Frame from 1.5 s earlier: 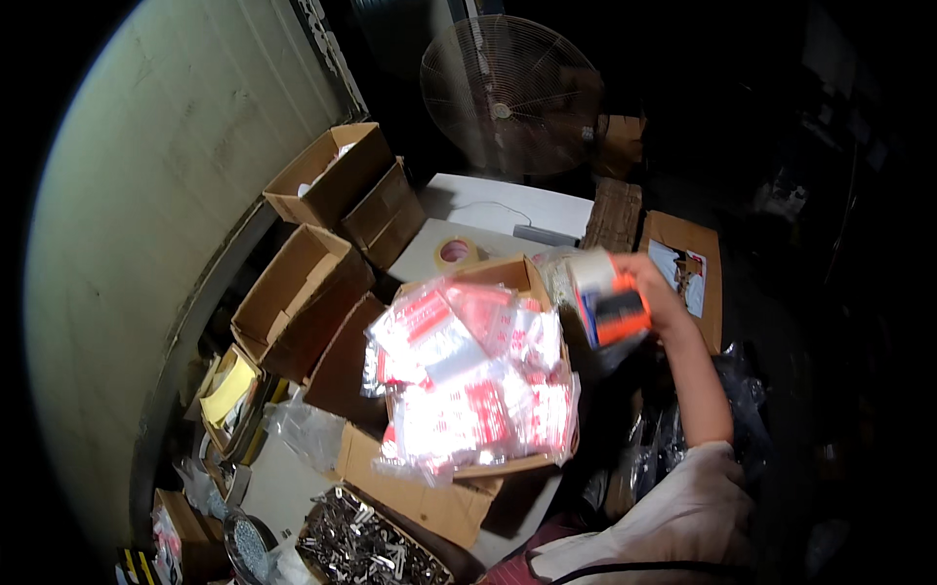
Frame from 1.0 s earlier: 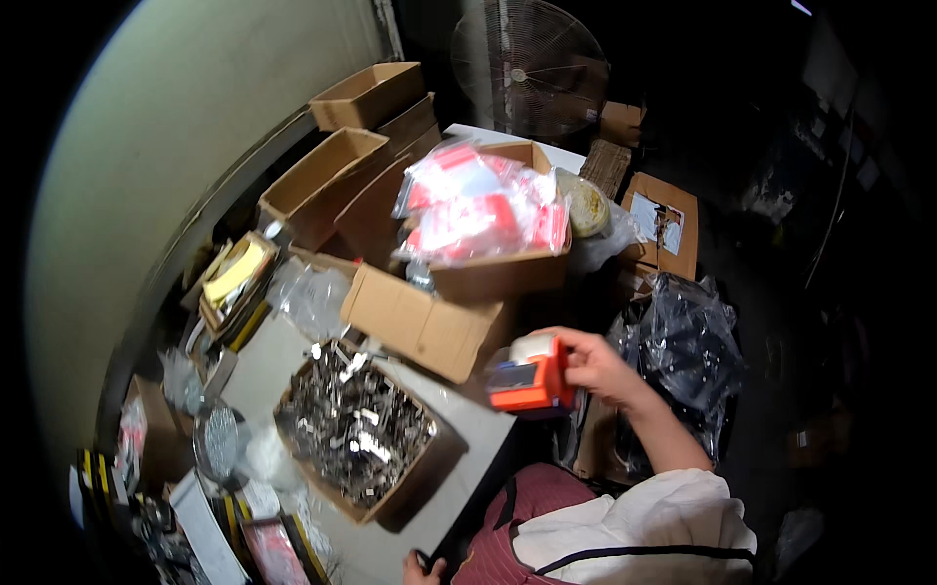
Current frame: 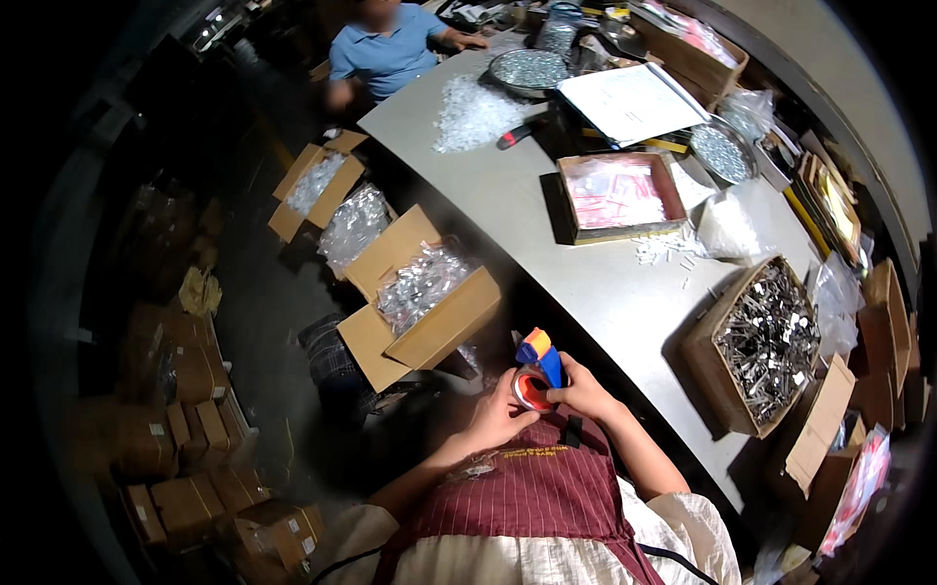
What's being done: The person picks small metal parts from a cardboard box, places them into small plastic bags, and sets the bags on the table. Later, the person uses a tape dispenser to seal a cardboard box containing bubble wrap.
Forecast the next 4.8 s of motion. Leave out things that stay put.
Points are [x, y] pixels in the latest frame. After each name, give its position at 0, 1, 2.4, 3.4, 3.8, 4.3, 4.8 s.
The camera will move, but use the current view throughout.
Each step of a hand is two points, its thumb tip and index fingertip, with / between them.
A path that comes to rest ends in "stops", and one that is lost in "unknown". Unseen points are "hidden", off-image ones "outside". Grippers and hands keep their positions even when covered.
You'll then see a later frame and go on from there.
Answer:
orange and blue tape dispenser: [536, 373] [487, 326] [483, 350] [499, 326] [504, 343] [511, 325] [507, 308]
left hand: [537, 414]/[518, 369] [411, 248]/[406, 248] [457, 272]/[452, 261] [475, 265]/[477, 272] [467, 270]/[467, 283] [487, 286]/[482, 304] [474, 268]/[480, 283]
right hand: [541, 391]/[543, 362] [495, 337]/[488, 320] [486, 365]/[489, 345] [509, 332]/[504, 322] [515, 349]/[497, 338] [516, 327]/[514, 330] [515, 300]/[521, 303]

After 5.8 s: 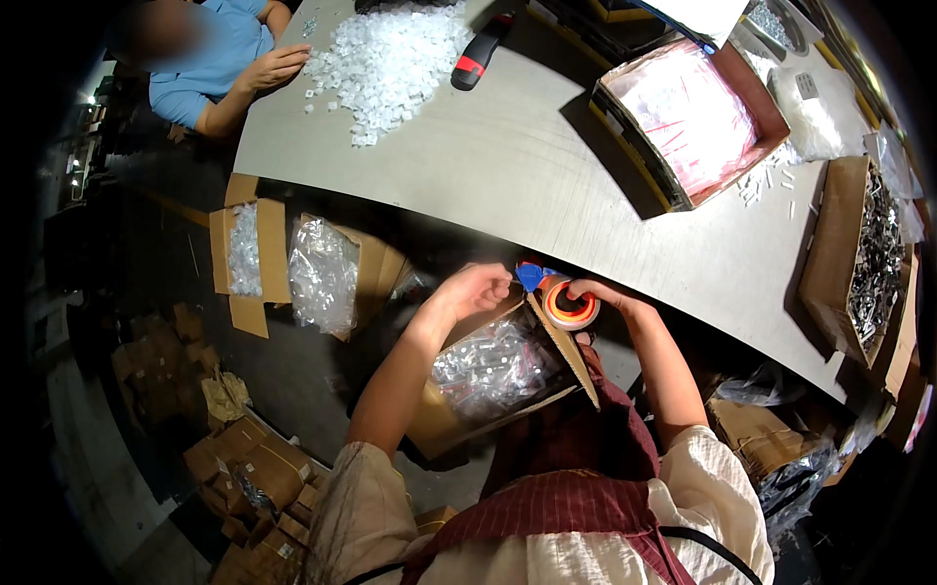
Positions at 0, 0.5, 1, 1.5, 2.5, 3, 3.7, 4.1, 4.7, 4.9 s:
orange and blue tape dispenser: [561, 295] [617, 312] [593, 331] [583, 329] [599, 403] [584, 396] [561, 396] [522, 433] [511, 439] [476, 449]
cardboard box of bagged metal parts: [495, 373] [495, 373] [495, 373] [503, 386] [509, 396] [500, 401] [489, 374] [485, 346] [495, 353] [490, 355]
left hand: [508, 276]/[495, 284] [463, 272]/[443, 284] [449, 323]/[434, 319] [510, 293]/[524, 260] [582, 398]/[562, 377] [593, 352]/[579, 362] [551, 268]/[548, 272] [435, 425]/[431, 443] [458, 382]/[467, 388] [461, 386]/[471, 394]
right hand: [576, 290]/[574, 290] [623, 305]/[615, 308] [606, 331]/[593, 321] [598, 332]/[583, 320] [612, 417]/[607, 375] [585, 412]/[610, 376] [562, 412]/[585, 369] [520, 453]/[531, 424] [503, 456]/[516, 435] [459, 458]/[474, 442]

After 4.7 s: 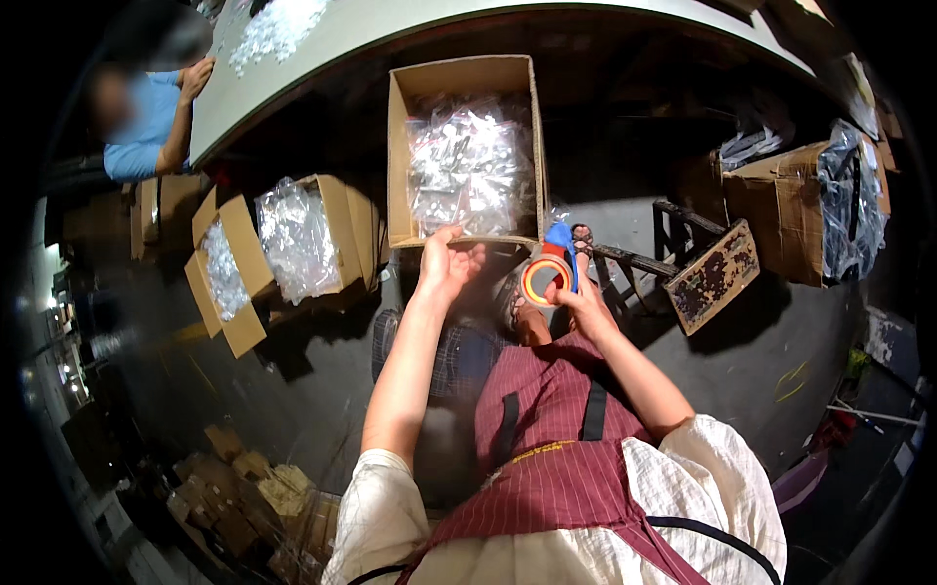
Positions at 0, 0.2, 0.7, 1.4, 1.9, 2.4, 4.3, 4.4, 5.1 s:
orange and blue tape dispenser: [550, 271] [519, 301] [501, 269] [513, 259] [496, 244] [358, 227] [405, 110] [409, 106] [431, 105]
cardboard box of bagged metal parts: [467, 155] [463, 156] [471, 160] [471, 160] [470, 160] [461, 172] [449, 167] [446, 165] [462, 155]
left hand: [455, 225]/[471, 235] [459, 224]/[477, 236] [485, 278]/[488, 272] [498, 307]/[486, 307] [546, 211]/[553, 225] [557, 216]/[570, 230] [423, 177]/[405, 153] [422, 179]/[406, 154] [419, 174]/[424, 158]
right hand: [554, 294]/[554, 265] [505, 321]/[513, 297] [493, 288]/[484, 287] [497, 268]/[494, 296] [484, 252]/[514, 270] [338, 230]/[366, 249] [399, 88]/[384, 111] [401, 86]/[387, 108] [430, 83]/[420, 98]

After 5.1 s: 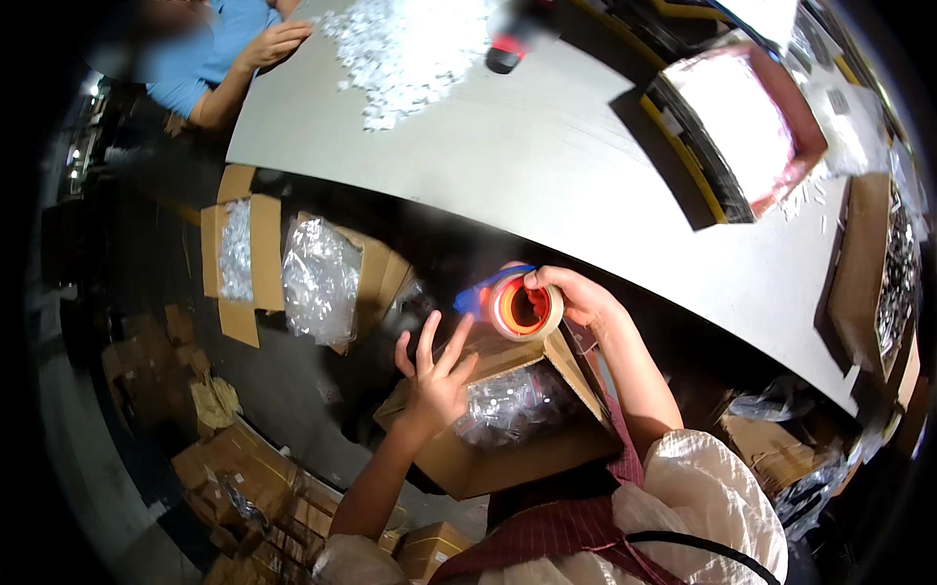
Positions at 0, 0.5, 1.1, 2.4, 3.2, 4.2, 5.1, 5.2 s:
orange and blue tape dispenser: [514, 303] [601, 326] [661, 373] [665, 389] [674, 363] [701, 366] [690, 363] [692, 362]
cardboard box of bagged metal parts: [505, 409] [525, 403] [526, 403] [528, 395] [508, 400] [494, 404] [512, 402] [514, 402]
left hand: [461, 375]/[474, 358] [508, 363]/[495, 357] [499, 350]/[502, 349] [518, 357]/[538, 325] [549, 333]/[543, 334] [534, 332]/[525, 325] [590, 339]/[587, 329] [594, 339]/[592, 327]
right hand: [528, 276]/[509, 276] [631, 318]/[624, 316] [685, 378]/[672, 344] [690, 397]/[685, 367] [704, 383]/[692, 342] [715, 387]/[711, 349] stops

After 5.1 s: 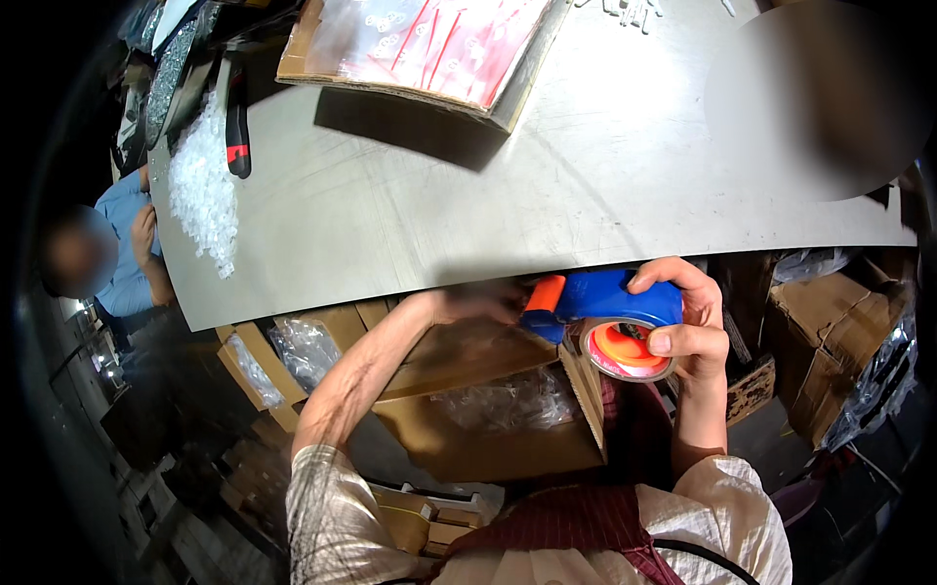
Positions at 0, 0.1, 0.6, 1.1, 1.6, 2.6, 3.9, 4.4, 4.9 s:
orange and blue tape dispenser: [611, 319] [612, 318] [611, 319] [613, 319] [619, 311] [658, 413] [575, 438] [557, 455] [430, 440]
cardboard box of bagged metal parts: [495, 401] [495, 400] [493, 399] [493, 397] [498, 398] [489, 373] [485, 367] [500, 356] [502, 344]
left hand: [520, 317]/[528, 298] [523, 316]/[531, 294] [501, 320]/[516, 294] [464, 302]/[462, 284] [497, 352]/[510, 313] [477, 314]/[476, 284] [569, 452]/[564, 434] [543, 461]/[541, 441] [407, 442]/[411, 434]
right hand: [662, 347]/[636, 281] [662, 346]/[637, 279] [657, 349]/[636, 283] [657, 351]/[633, 286] [664, 333]/[642, 273] [684, 438]/[674, 377] [577, 470]/[574, 432] [597, 412]/[589, 402] [601, 411]/[593, 391]

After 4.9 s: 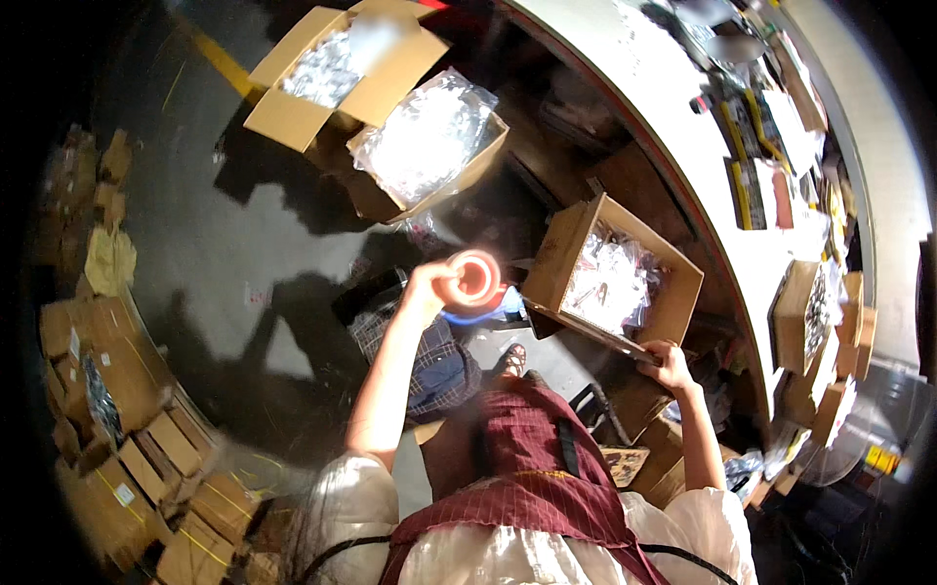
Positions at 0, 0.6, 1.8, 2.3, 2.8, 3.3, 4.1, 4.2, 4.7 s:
orange and blue tape dispenser: [477, 290] [452, 332] [523, 218] [550, 235] [563, 205] [589, 197] [588, 225] [589, 225] [614, 215]
cardboard box of bagged metal parts: [612, 281] [601, 291] [620, 286] [620, 286] [615, 280] [610, 298] [598, 325] stops
left hand: [446, 270]/[457, 268] [422, 321]/[434, 312] [541, 191]/[542, 191] [482, 216]/[470, 209] [542, 296]/[513, 262] [533, 332]/[501, 308] [534, 378]/[510, 363] [533, 382]/[509, 369] [542, 376]/[503, 349]
right hand: [641, 362]/[641, 348] [539, 260]/[522, 244] [544, 268]/[508, 268] [561, 220]/[519, 211] [571, 186]/[535, 191] [598, 185]/[564, 175] [592, 214]/[557, 207] [591, 214]/[556, 209] [625, 210]/[592, 192]

